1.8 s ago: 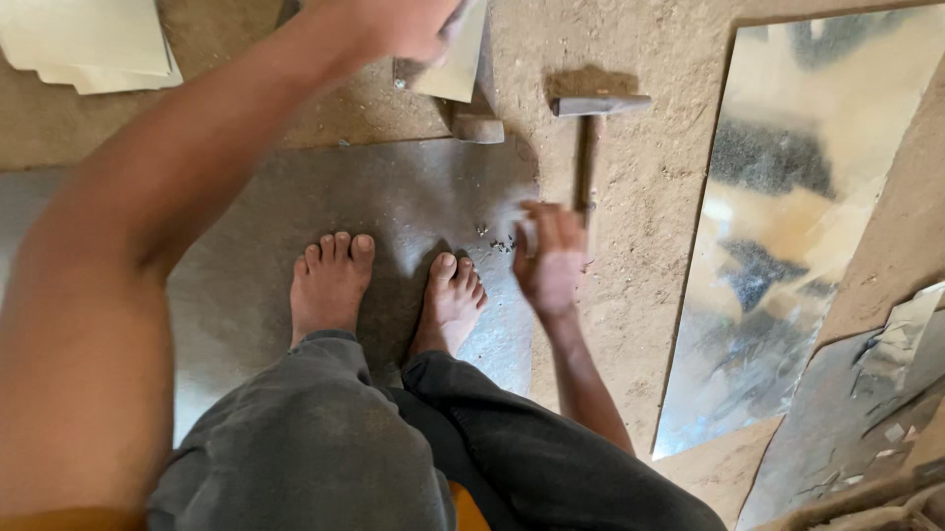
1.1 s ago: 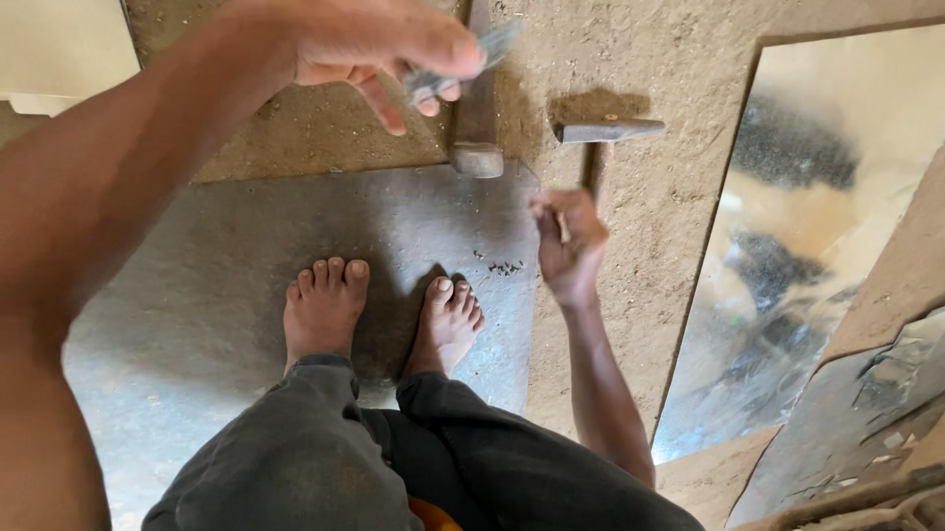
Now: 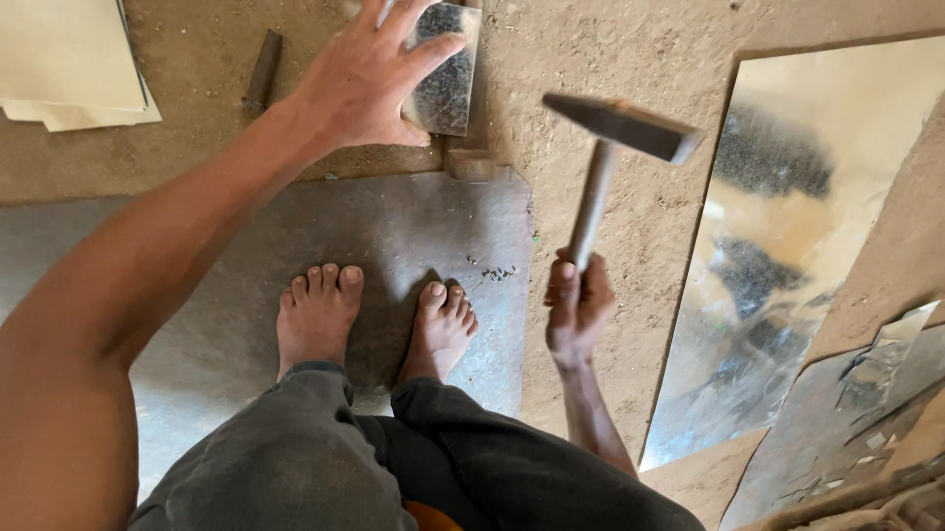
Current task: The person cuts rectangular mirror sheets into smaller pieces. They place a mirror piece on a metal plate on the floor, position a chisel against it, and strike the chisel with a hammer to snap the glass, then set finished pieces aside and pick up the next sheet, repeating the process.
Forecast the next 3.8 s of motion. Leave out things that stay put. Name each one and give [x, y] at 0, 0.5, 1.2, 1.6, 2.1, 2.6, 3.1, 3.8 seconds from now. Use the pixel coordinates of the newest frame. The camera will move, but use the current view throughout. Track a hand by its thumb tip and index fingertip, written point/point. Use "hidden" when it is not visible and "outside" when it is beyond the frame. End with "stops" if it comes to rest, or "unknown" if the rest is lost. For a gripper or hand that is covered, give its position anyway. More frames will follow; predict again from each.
wooden-handled hammer: [601, 177] [648, 141] [847, 366] [740, 238] [753, 226] [608, 163] [778, 281] [545, 92]
small shiny rectangular sheet: [440, 69] [446, 69] [444, 68] [446, 42] [446, 40] [443, 51] stops
left hand: [419, 140]/[453, 42] [421, 137]/[458, 42] [422, 131]/[458, 27] [418, 123]/outside [419, 119]/[461, 6] [418, 129]/[452, 11] [423, 128]/[459, 19] [424, 130]/[462, 21]
right hand: [572, 270]/[560, 266] [606, 246]/[599, 224] [666, 331]/[658, 273] [606, 272]/[596, 250] [614, 278]/[605, 249] [578, 260]/[577, 247] [608, 294]/[596, 265] [581, 198]/[581, 188]

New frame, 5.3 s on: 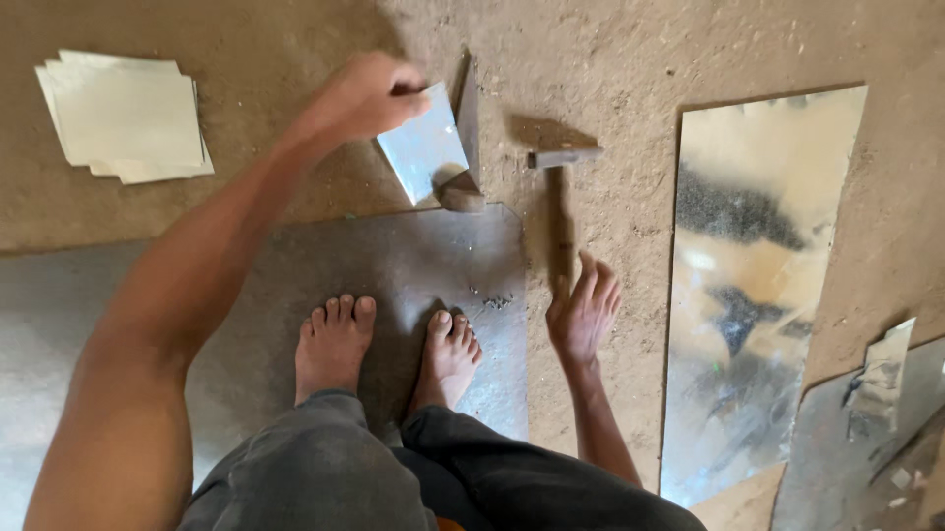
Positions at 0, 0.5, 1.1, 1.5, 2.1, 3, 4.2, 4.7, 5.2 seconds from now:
wooden-handled hammer: [558, 199] [558, 199] [558, 199] [558, 199] [558, 199] [558, 199] [570, 202] [633, 254] [809, 461]
small shiny rectangular sheet: [422, 143] outside hidden hidden hidden hidden hidden hidden hidden
small shiny rectangular sheet: hidden hidden hidden [162, 122] [391, 201] [448, 264] [434, 126] stops
left hand: [432, 111]/[424, 64] outside [176, 50]/outside [194, 173]/[196, 72] [350, 210]/[356, 187] [422, 264]/[439, 233] [431, 116]/[396, 59] [437, 122]/[399, 63] [443, 117]/[419, 69]
right hand: [556, 275]/[565, 265] [502, 293]/[507, 291] [518, 206]/[517, 200] [473, 163]/[470, 154] [467, 274]/[483, 233] [470, 270]/[462, 251] [572, 249]/[585, 253] [565, 294]/[557, 291] [598, 273]/[604, 258]

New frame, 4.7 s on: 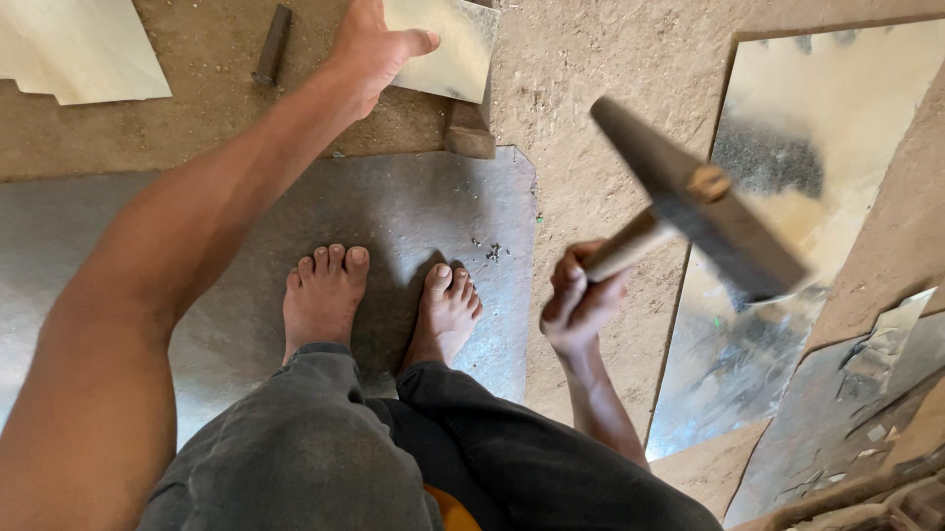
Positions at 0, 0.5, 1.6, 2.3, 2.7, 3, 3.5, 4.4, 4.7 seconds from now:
wooden-handled hammer: [661, 218] [829, 460] [527, 139] [596, 163] [532, 138] [531, 155] [553, 151] [594, 144] [594, 144]
small shiny rectangular sheet: [440, 47] [444, 48] [442, 38] [442, 39] [442, 39] [441, 39] [444, 39] [458, 69] [450, 60]
left hand: [442, 41]/outside [450, 35]/outside [445, 31]/outside [447, 28]/outside [445, 31]/outside [450, 27]/outside [450, 29]/outside [424, 137]/[493, 17] [454, 55]/[468, 43]
right hand: [577, 256]/[568, 251] [616, 234]/[624, 218] [543, 205]/[556, 207] [581, 238]/[586, 229] [557, 223]/[566, 222] [560, 223]/[578, 215] outside [536, 232]/[534, 230] [509, 256]/[511, 248]

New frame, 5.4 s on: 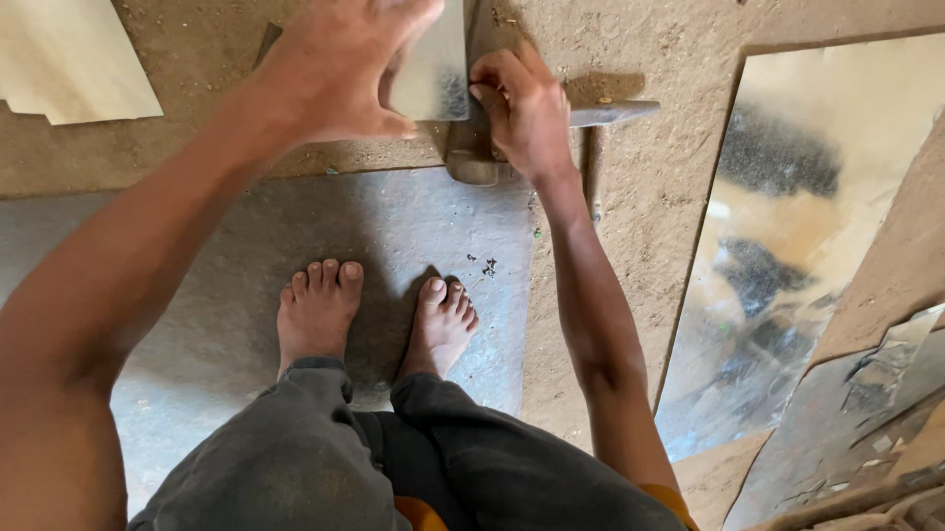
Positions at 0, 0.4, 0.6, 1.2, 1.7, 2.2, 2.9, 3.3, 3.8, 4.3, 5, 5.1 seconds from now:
wooden-handled hammer: [594, 155] [605, 166] [622, 162] [857, 399] [832, 338] [843, 477] [573, 117] [537, 127] [558, 154] [575, 176] [581, 181] [581, 181]
small shiny rectangular sheet: [431, 59] [452, 83] [452, 82] [450, 81] [452, 80] [452, 78] [452, 77] [449, 76] [451, 78] [438, 95] hidden hidden
left hand: [412, 142]/[430, 19] [426, 143]/[464, 54] [425, 141]/[465, 49] [420, 138]/[466, 50] [418, 142]/[466, 51] [416, 138]/[464, 47] [415, 140]/[467, 49] [416, 138]/[465, 45] [417, 150]/[465, 49] [438, 105]/[431, 22] outside outside
right hand: [486, 82]/[482, 68] [603, 224]/[612, 228] [596, 254]/[579, 252] [669, 345]/[653, 304] [628, 305]/[629, 278] [654, 337]/[643, 305] [585, 236]/[588, 232] [559, 217]/[569, 213] outside [556, 252]/[555, 253] [500, 272]/[502, 274] [515, 273]/[515, 270]

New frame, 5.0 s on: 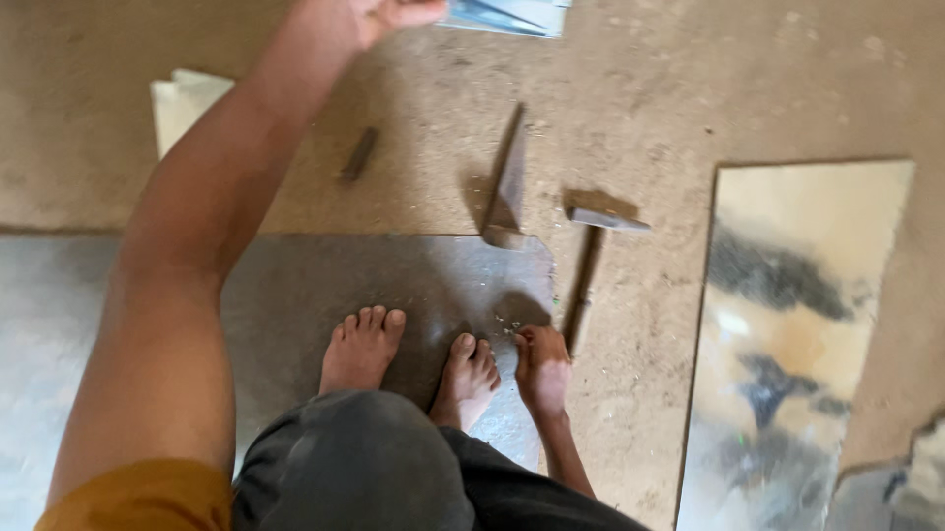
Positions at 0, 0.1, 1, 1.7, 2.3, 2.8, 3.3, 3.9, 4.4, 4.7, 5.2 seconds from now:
wooden-handled hammer: [591, 258] [591, 258] [591, 258] [591, 258] [591, 258] [591, 258] [591, 258] [617, 269] [863, 511] [560, 229] [573, 250]
small shiny rectangular sheet: hidden hidden [355, 211] [479, 284] [503, 255] [501, 232] [491, 201] [478, 160] [482, 156] stops
left hand: outside outside [317, 214]/[333, 197] [455, 282]/[472, 255] [462, 257]/[473, 237] [483, 233]/[490, 221] [474, 199]/[477, 180] [465, 157]/[462, 127] [471, 157]/[468, 124] [473, 151]/[471, 114] [474, 151]/[460, 103]
right hand: [520, 337]/[522, 339] [534, 339]/[534, 337] [538, 217]/[536, 196] [510, 295]/[503, 272] [510, 291]/[507, 295] [515, 296]/[537, 270] [519, 309]/[598, 276] [601, 349]/[592, 351] [678, 496]/[679, 521] [573, 305]/[570, 309] outside

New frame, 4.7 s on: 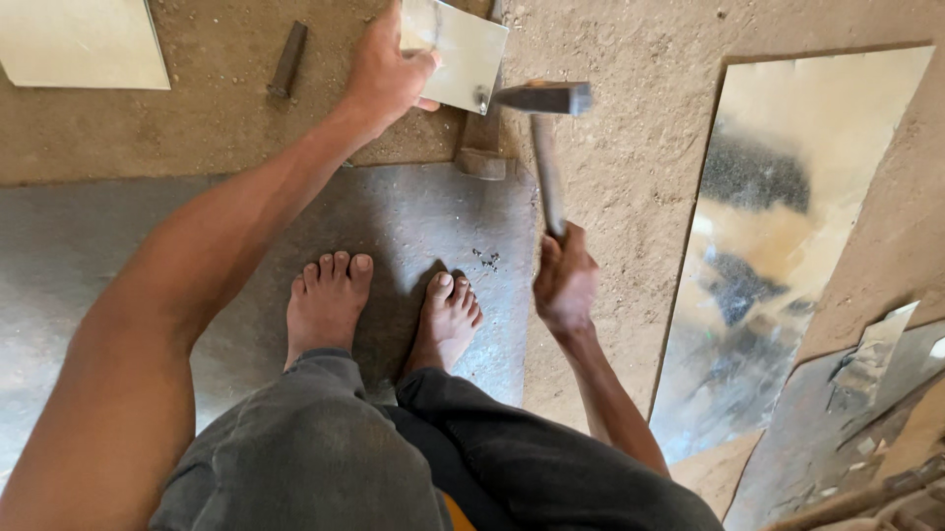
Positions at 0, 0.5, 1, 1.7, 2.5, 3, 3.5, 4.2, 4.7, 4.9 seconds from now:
wooden-handled hammer: [543, 148] [558, 172] [572, 193] [575, 188] [580, 184] [631, 226] [659, 230] [629, 139] [813, 272] [532, 133]
small shiny rectangular sheet: [450, 55] [451, 56] [461, 68] [476, 72] [459, 80] stops
left hand: [437, 51]/outside [437, 51]/outside [447, 69]/[475, 21] [471, 63]/[488, 91] [430, 141]/[467, 55] [427, 140]/[461, 53] [430, 139]/[466, 52] stops
right hand: [559, 235]/[555, 238] outside [554, 257]/[573, 245] [518, 263]/[517, 259] [576, 222]/[600, 222] [573, 238]/[569, 232] [579, 240]/[570, 241] [606, 228]/[609, 221] [644, 276]/[643, 251] [550, 197]/[563, 197]

